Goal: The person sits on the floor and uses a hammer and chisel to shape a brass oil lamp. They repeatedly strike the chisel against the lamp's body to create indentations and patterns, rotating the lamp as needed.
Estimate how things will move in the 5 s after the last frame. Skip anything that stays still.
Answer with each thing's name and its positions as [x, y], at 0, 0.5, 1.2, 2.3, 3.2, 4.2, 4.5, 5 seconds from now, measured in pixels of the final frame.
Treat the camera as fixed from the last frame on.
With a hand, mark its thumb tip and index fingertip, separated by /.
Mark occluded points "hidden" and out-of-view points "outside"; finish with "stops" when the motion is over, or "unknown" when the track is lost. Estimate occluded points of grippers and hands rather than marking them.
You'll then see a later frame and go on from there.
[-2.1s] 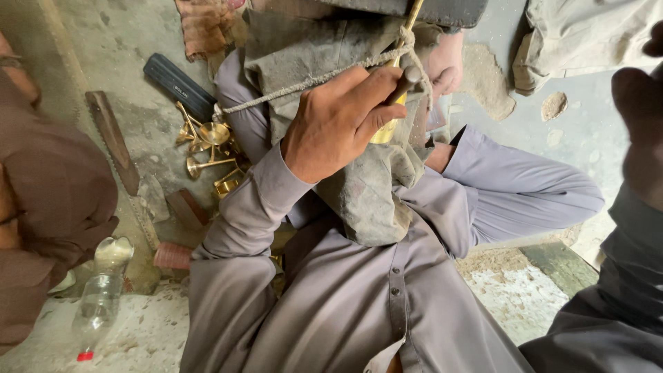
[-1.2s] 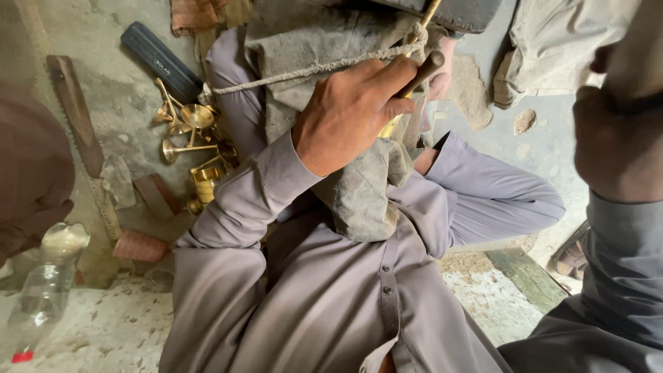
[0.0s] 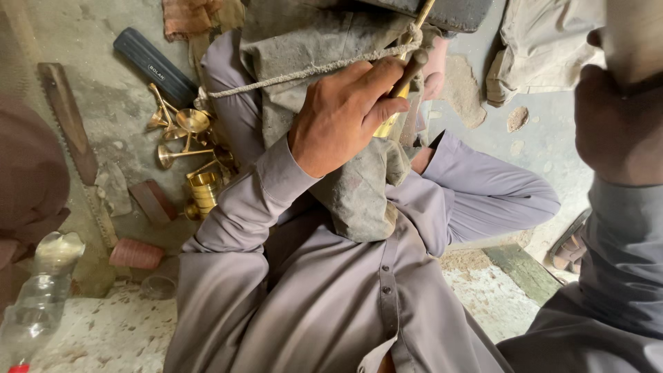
metal chisel: [409, 74] [408, 75] [406, 77] [327, 77] [271, 118] [293, 77] [323, 44] [346, 43]
wooden mallet stick: [634, 41] [654, 68] [537, 54] [564, 109] [493, 154] [476, 104] [523, 59] outside
left hand: [407, 108]/[399, 67] [410, 104]/[404, 61] [409, 105]/[403, 63] [344, 98]/[330, 88] [300, 131]/[286, 113] [320, 101]/[306, 84] [347, 76]/[329, 47] [365, 73]/[346, 42]
right hand: [611, 74]/[601, 41] [622, 76]/[603, 49] [611, 81]/[594, 56] [559, 139]/[584, 114] [477, 182]/[500, 176] [494, 118]/[503, 87] [468, 117]/[521, 65] outside

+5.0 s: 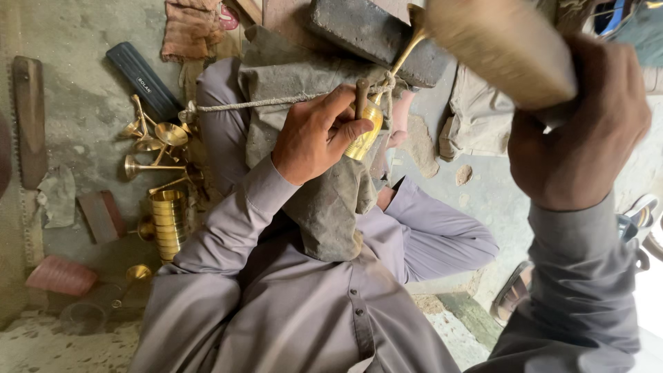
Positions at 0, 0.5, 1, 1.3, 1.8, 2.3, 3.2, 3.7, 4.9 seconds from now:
metal chisel: [362, 99] [365, 97] [370, 102] [370, 118] [371, 105] [367, 114] [375, 105] [369, 116] [371, 115]
wooden mallet stick: [518, 57] [507, 55] [465, 67] [467, 87] [464, 72] [472, 85] [525, 68] [462, 90] [471, 77]
left hand: [374, 123]/[361, 99] [376, 124]/[362, 99] [378, 126]/[363, 98] [378, 131]/[376, 98] [379, 123]/[368, 98] [377, 125]/[365, 100] [381, 125]/[376, 95] [383, 130]/[369, 106] [381, 136]/[368, 114]
right hand: [545, 98]/[561, 60] [517, 86]/[513, 62] [528, 91]/[514, 66] [526, 99]/[512, 74] [523, 100]/[510, 76] [522, 98]/[508, 76] [524, 97]/[508, 76] [527, 97]/[509, 75] [532, 97]/[512, 71]

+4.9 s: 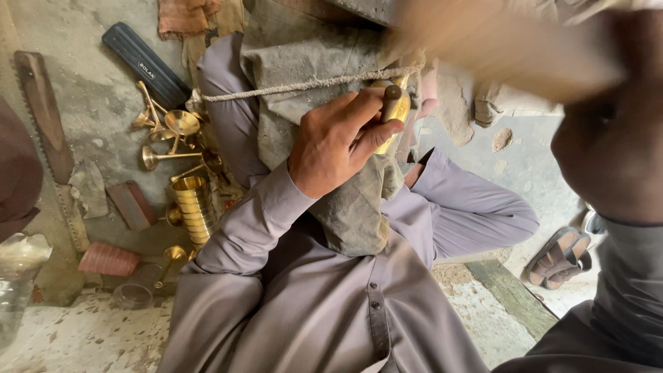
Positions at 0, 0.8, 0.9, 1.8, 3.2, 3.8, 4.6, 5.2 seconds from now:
metal chisel: [390, 104] [390, 108] [390, 107] [387, 114] [387, 117] [377, 120] [394, 86] [455, 81]
wooden mallet stick: [523, 52] [630, 68] [510, 63] [549, 95] [577, 113] [508, 92] [497, 199] [578, 90]
left hand: [402, 130]/[386, 103] [403, 129]/[392, 101] [402, 130]/[390, 106] [399, 134]/[389, 109] [399, 134]/[391, 110] [394, 132]/[378, 121] [416, 113]/[401, 86] [454, 105]/[459, 64]
right hand: [608, 81]/[585, 46] [582, 78]/[595, 51] [596, 100]/[592, 57] [590, 111]/[577, 62] [594, 136]/[586, 78] [572, 146]/[562, 98] [466, 211]/[483, 205] [547, 132]/[602, 99]

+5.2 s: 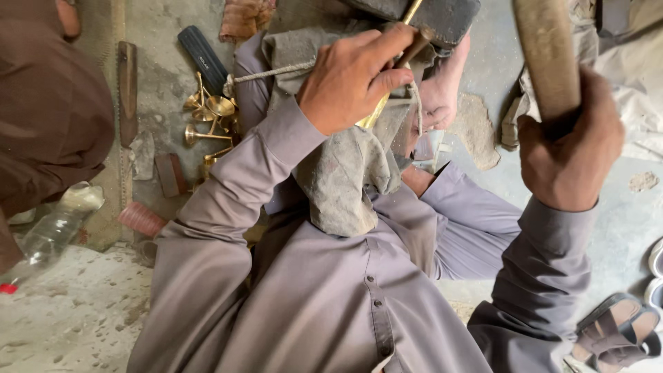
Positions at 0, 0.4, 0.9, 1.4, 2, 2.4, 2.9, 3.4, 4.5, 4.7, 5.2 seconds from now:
metal chisel: [412, 51] [417, 61] [413, 59] [397, 62] [383, 87] [382, 88] [395, 87] [394, 91] hidden hidden [423, 68]
wooden mallet stick: [551, 73] [519, 69] [522, 62] [523, 51] [527, 84] [522, 84] [510, 91] [518, 85] [539, 133] [524, 139] [505, 158]
left hand: [415, 74]/[413, 35] [410, 87]/[415, 49] [412, 88]/[413, 45] [407, 87]/[395, 53] [402, 93]/[383, 77] [403, 96]/[387, 78] [403, 102]/[391, 83] [403, 106]/[396, 83] [391, 113]/[393, 96] [391, 112]/[396, 93] [418, 97]/[426, 53]
right hand: [529, 120]/[574, 78] [557, 103]/[559, 67] [570, 76]/[569, 37] [573, 101]/[575, 42] [558, 78]/[553, 50] [559, 76]/[554, 51] [545, 98]/[538, 66] [543, 112]/[552, 67] [540, 133]/[538, 89] [536, 125]/[543, 97] [475, 179]/[497, 181]

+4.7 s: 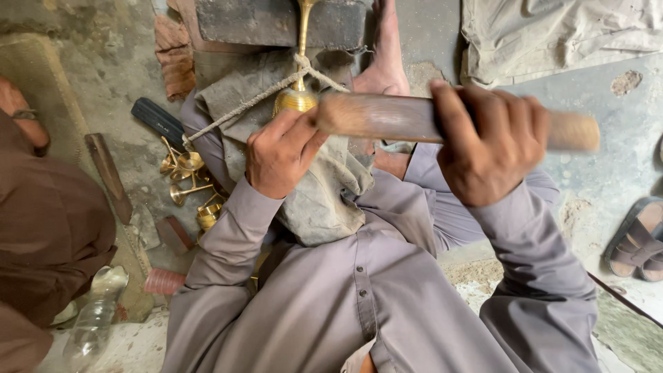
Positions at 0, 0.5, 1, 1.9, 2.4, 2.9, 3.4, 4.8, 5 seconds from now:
metal chisel: hidden [329, 82] [350, 87] [360, 89] [368, 97] [364, 100] [252, 144] hidden [217, 83]
wooden mallet stick: [445, 121] [468, 123] [448, 98] [504, 68] [489, 73] [470, 89] [352, 74] [358, 62] [446, 82]
goblet-shaped brass lamp: [296, 102] [296, 102] [296, 102] [296, 102] [296, 102] [296, 102] [286, 115] [305, 118] [320, 143]
dark stone block: [280, 23] [280, 23] [280, 23] [280, 23] [280, 23] [280, 23] [280, 23] hidden [346, 47]
left hand: [323, 130]/[318, 112] [338, 111]/[327, 68] [351, 114]/[345, 78] [355, 114]/[358, 77] [355, 119]/[372, 82] [352, 121]/[371, 82] [254, 146]/[262, 139] unknown
right hand: [455, 100]/[443, 77] [445, 153]/[469, 148] [454, 118]/[469, 98] [445, 119]/[466, 95] [443, 122]/[463, 101] [439, 129]/[463, 111] [310, 121]/[322, 90] [326, 119]/[340, 90] [394, 120]/[402, 121]

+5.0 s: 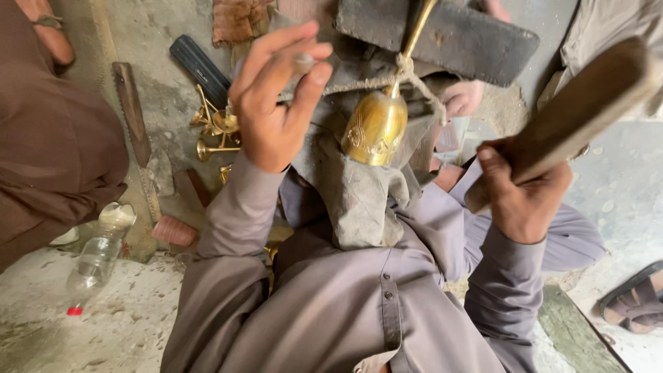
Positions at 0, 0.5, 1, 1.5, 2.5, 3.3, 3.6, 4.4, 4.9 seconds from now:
metal chisel: [301, 65] [390, 96] [430, 102] [439, 115] [422, 126] [407, 140] [412, 133] [312, 72] [367, 141]
wooden mallet stick: [559, 124] [545, 159] [608, 160] [538, 129] [591, 184] [580, 236] [579, 248] [518, 195] [454, 227]
goblet-shaped brass lamp: [379, 118] [379, 118] [379, 118] [379, 118] [379, 118] [379, 118] [379, 118] [379, 118] [394, 129]
left hand: [321, 62]/[317, 48] [401, 127]/[396, 78] [420, 131]/[437, 81] [420, 136]/[457, 93] [400, 135]/[430, 112] [391, 150]/[418, 127] [396, 146]/[417, 122] [338, 96]/[341, 84] [397, 161]/[363, 101]
right hand: [479, 147]/[485, 149] [487, 184]/[519, 170] [564, 164]/[613, 134] [569, 164]/[584, 141] [538, 193]/[558, 177] [531, 204]/[569, 191] [530, 220]/[576, 209] [481, 217]/[506, 211] [481, 139]/[556, 113]

